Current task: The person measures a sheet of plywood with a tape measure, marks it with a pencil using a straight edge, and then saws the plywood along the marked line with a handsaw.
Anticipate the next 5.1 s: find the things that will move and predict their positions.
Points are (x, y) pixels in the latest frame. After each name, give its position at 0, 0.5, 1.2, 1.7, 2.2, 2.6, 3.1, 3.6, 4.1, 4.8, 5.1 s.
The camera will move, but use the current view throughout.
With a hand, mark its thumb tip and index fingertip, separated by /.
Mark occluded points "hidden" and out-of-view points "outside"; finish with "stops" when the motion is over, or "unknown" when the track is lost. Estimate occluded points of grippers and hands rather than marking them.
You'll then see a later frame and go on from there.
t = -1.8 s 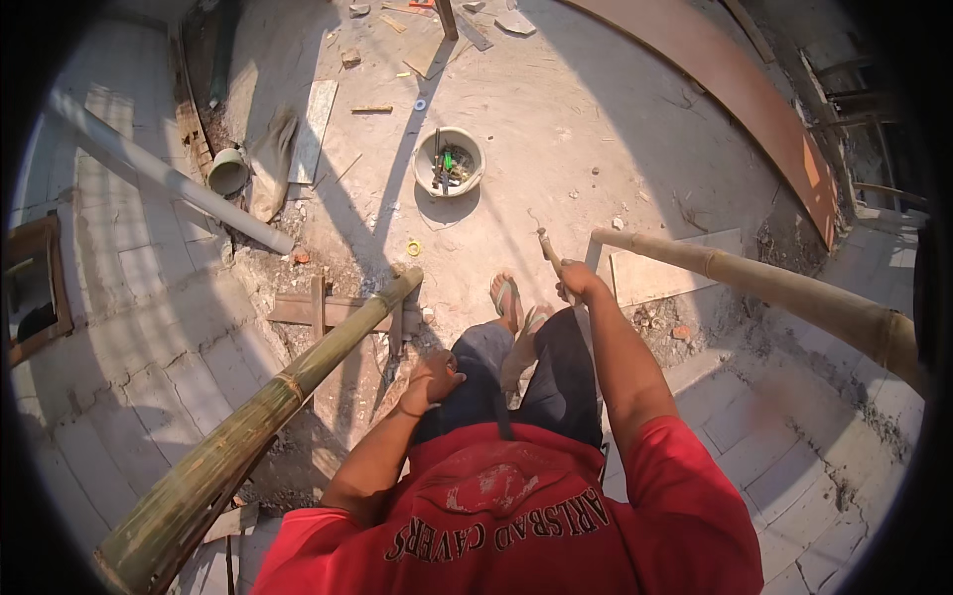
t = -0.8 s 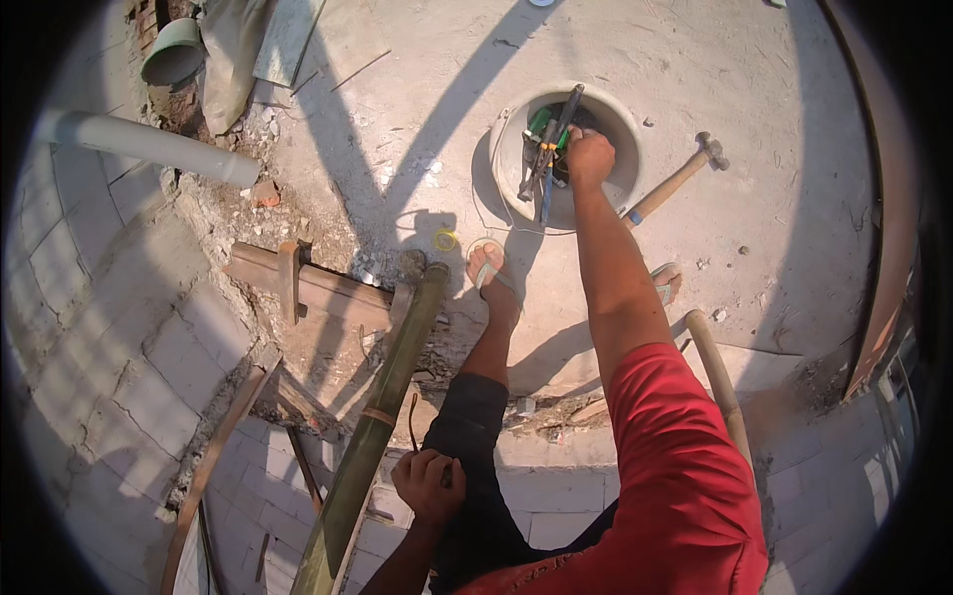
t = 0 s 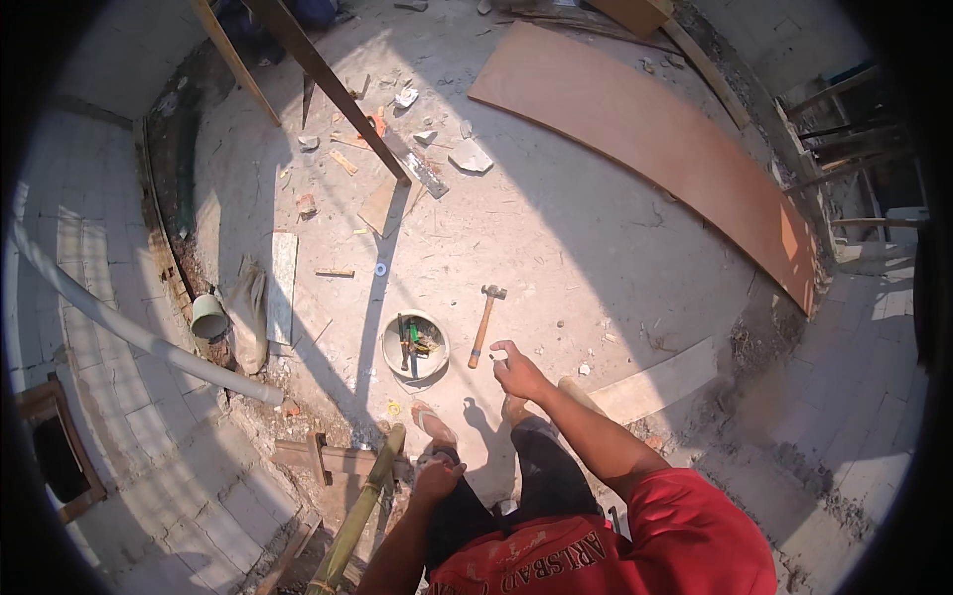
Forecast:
orange and black tape measure with yellow blade: (438, 463) (667, 333) (735, 141) (829, 95) (844, 111) (853, 122) (787, 85) (676, 30) (663, 37) (728, 85) (804, 166)
blue marking pencil: (496, 358) (682, 321) (804, 148) (819, 134) (833, 120) (844, 109) (781, 75) (673, 24) (661, 31) (726, 79) (801, 158)
left hand: (463, 468)/(450, 466) (685, 342)/(663, 320) (749, 143)/(734, 151) (818, 81)/(808, 84) (780, 3)/(756, 1) outside/(629, 4) (783, 123)/(757, 120) (739, 91)/(715, 91) (734, 85)/(712, 86) (753, 103)/(733, 101) (787, 155)/(773, 146)
right hand: (500, 361)/(496, 347) (675, 322)/(666, 325) (799, 141)/(797, 151) (844, 99)/(820, 78) (864, 107)/(848, 88) (858, 129)/(850, 124) (787, 82)/(788, 92) (672, 24)/(678, 36) (657, 30)/(665, 43) (726, 80)/(727, 90) (805, 165)/(801, 167)

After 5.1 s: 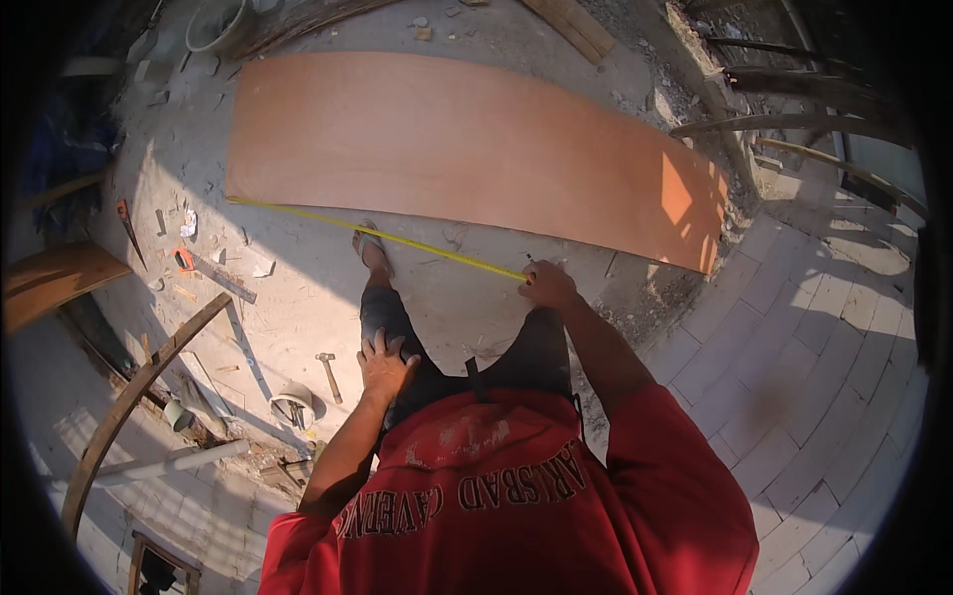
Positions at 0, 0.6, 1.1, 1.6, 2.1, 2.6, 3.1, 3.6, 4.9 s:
orange and black tape measure with yellow blade: (532, 280) (674, 292) (629, 245) (616, 244) (618, 251) (616, 249) (616, 249) (618, 247) (708, 259)
blue marking pencil: (532, 260) (601, 242) (629, 234) (619, 230) (602, 238) (594, 243) (595, 247) (603, 240) hidden
left hand: (416, 360)/(401, 338) (645, 316)/(640, 316) (607, 240)/(604, 240) (607, 239)/(608, 239) (603, 246)/(603, 246) (601, 244)/(603, 244) (602, 245)/(603, 245) (603, 242)/(605, 242) (639, 216)/(644, 212)
right hand: (523, 291)/(528, 278) (672, 301)/(670, 287) (629, 250)/(627, 241) (618, 239)/(616, 232) (604, 242)/(605, 239) (594, 245)/(595, 241) (593, 246)/(595, 243) (601, 240)/(601, 237) (705, 253)/(704, 257)

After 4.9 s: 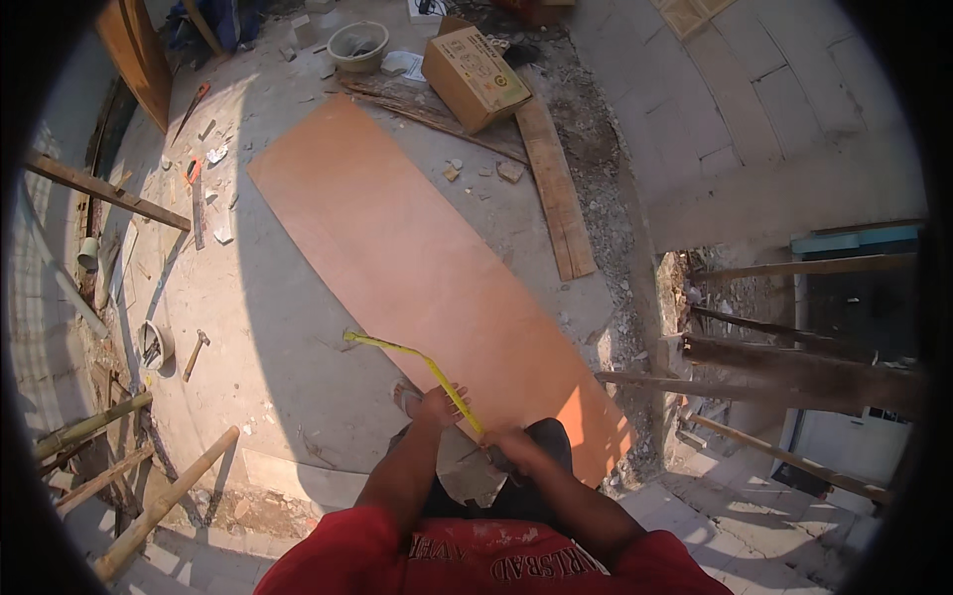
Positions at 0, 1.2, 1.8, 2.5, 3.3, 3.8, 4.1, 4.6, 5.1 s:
orange and black tape measure with yellow blade: (494, 451) (570, 252) (459, 187) (477, 211) (570, 324) (568, 317) (566, 313) (560, 300) (559, 296)
blue marking pencil: hidden hidden hidden hidden (573, 324) (558, 305) (553, 307) stops
left hand: (447, 376)/(457, 379) (501, 307)/(493, 314) (503, 388)/(486, 402) (499, 398)/(483, 412) (561, 315)/(564, 319) (558, 320)/(560, 323) (554, 319)/(557, 322) (515, 310)/(519, 311) (497, 309)/(500, 308)
right hand: (482, 435)/(484, 441) (563, 238)/(560, 245) (452, 174)/(454, 183) (471, 199)/(472, 207) (568, 326)/(567, 326) (559, 304)/(559, 304) (551, 306)/(552, 307) (544, 310)/(546, 309) (544, 310)/(545, 310)

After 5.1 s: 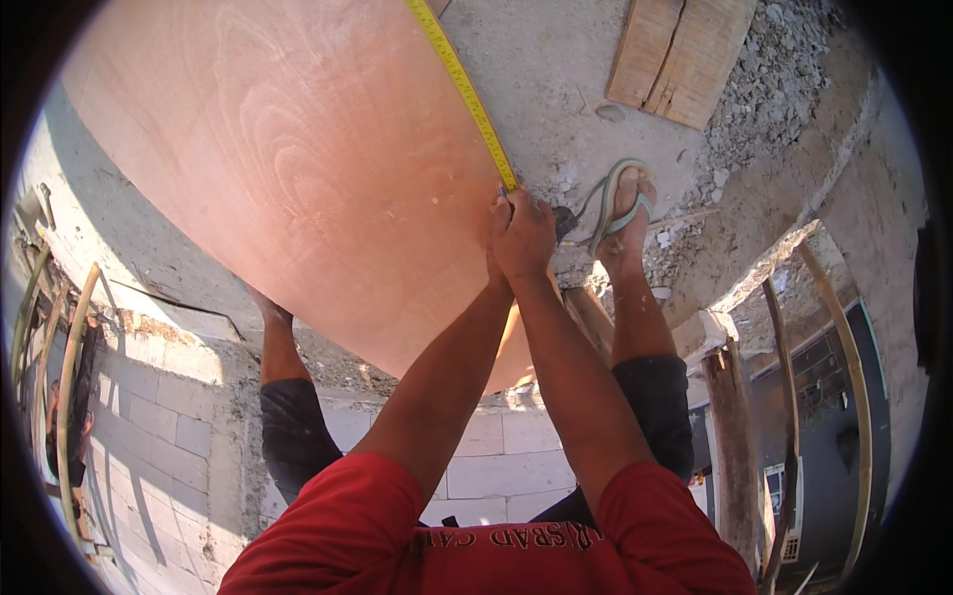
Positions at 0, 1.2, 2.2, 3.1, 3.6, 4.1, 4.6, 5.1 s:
orange and black tape measure with yellow blade: (561, 222) (517, 320) hidden outside outside hidden hidden hidden
blue marking pencil: (508, 199) (512, 317) hidden hidden hidden hidden hidden hidden
left hand: (259, 235)/(281, 220) (500, 313)/(505, 310) unknown
right hand: (500, 202)/(505, 200) (508, 316)/(517, 293) unknown

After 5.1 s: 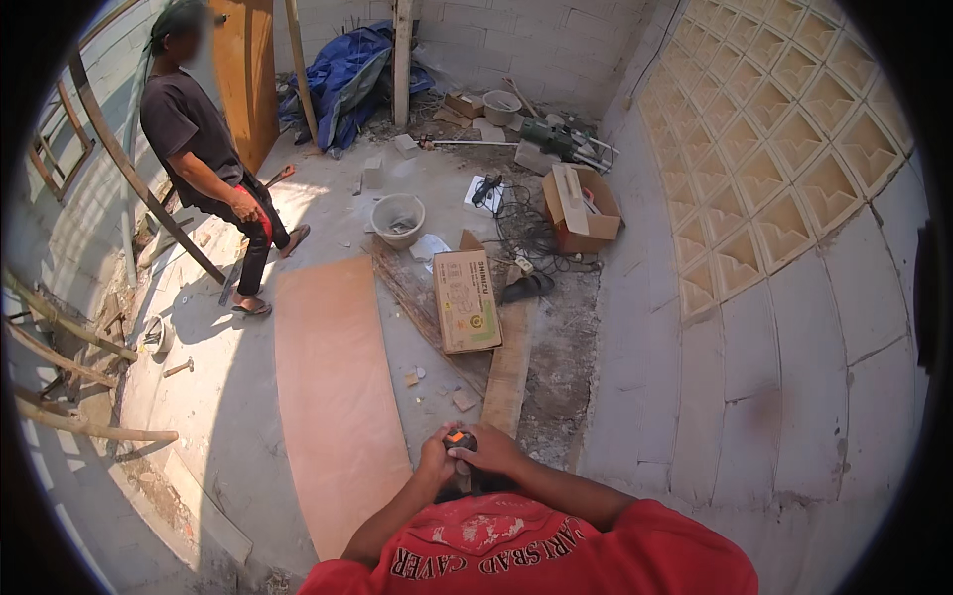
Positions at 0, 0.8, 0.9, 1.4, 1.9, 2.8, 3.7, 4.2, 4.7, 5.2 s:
orange and black tape measure with yellow blade: (460, 442) (413, 463) (411, 479) (432, 574) outside outside (464, 580) (436, 545) (426, 533) (416, 540)
left hand: (448, 425)/(456, 422) (387, 462)/(395, 455) (386, 482)/(395, 475) (402, 582)/(420, 566) outside outside (442, 579)/(444, 577) (360, 553)/(361, 551) (344, 540)/(342, 541) (380, 541)/(361, 543)
right hand: (456, 451)/(465, 432) (405, 460)/(418, 453) (409, 480)/(416, 466) (412, 581)/(403, 577) outside outside (452, 590)/(445, 579) (437, 548)/(433, 542) (423, 535)/(424, 531) (411, 544)/(413, 539)

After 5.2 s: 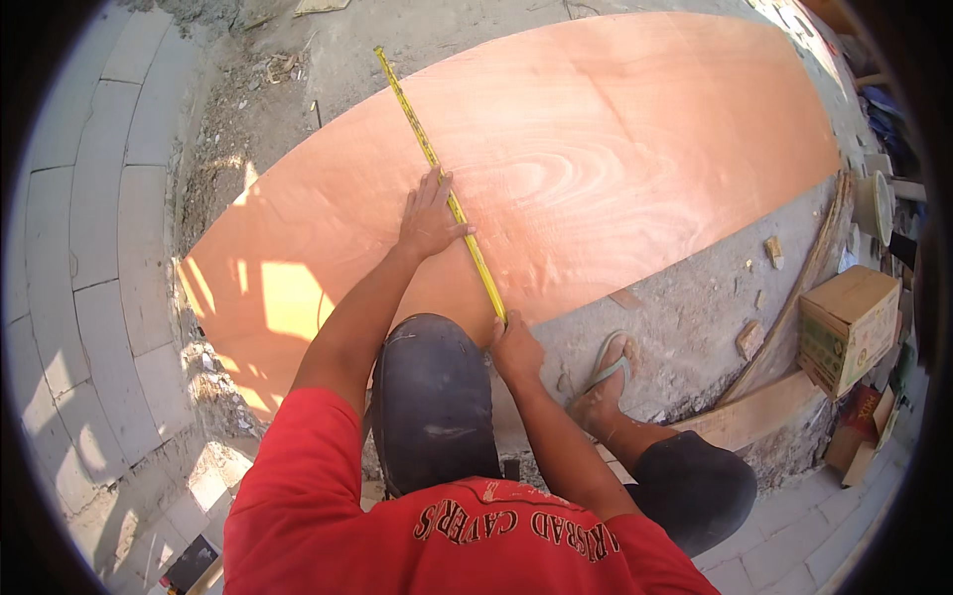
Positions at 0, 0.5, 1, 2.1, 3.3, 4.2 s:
orange and black tape measure with yellow blade: (503, 327) (483, 299) (491, 288) (541, 376) (519, 362) (519, 362)
left hand: (472, 227)/(447, 174) (428, 152)/(407, 122) (407, 106)/(393, 86) (479, 192)/(471, 145) (448, 229)/(427, 171) (421, 198)/(387, 150)
right hand: (500, 321)/(510, 322) (479, 289)/(486, 291) (482, 279)/(493, 279) (550, 377)/(558, 375) (575, 388)/(581, 382) (525, 370)/(545, 351)

